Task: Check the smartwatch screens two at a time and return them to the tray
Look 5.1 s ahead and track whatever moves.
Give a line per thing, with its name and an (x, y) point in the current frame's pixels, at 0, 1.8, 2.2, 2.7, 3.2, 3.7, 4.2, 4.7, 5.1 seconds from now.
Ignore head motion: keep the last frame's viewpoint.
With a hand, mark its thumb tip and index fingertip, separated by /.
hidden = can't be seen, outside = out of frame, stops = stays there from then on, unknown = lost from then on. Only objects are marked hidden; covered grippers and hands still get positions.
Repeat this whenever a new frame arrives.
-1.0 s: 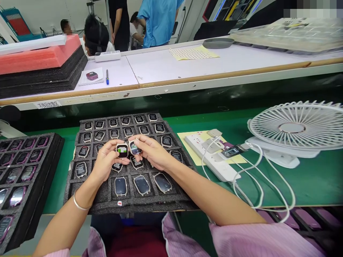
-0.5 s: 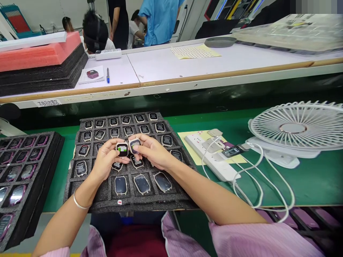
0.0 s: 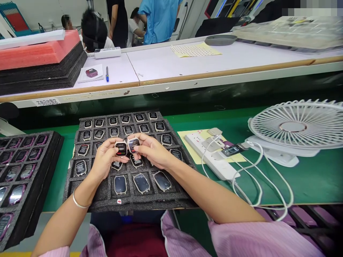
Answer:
rose gold smartwatch: (121, 148) hidden (109, 138) (113, 141) stops
rose gold smartwatch: (133, 145) hidden (129, 137) (128, 140) stops
right hand: (132, 149)/(129, 140) outside/(125, 209) (130, 129)/(126, 130) (128, 133)/(124, 131) (128, 144)/(125, 132) (130, 146)/(125, 131) (130, 148)/(124, 132) (130, 149)/(124, 132) (128, 148)/(124, 132)

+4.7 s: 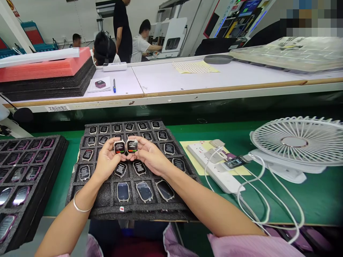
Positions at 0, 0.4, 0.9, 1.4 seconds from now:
right hand: (135, 155)/(129, 139) (132, 154)/(128, 139) (131, 154)/(127, 139) (130, 150)/(128, 141)

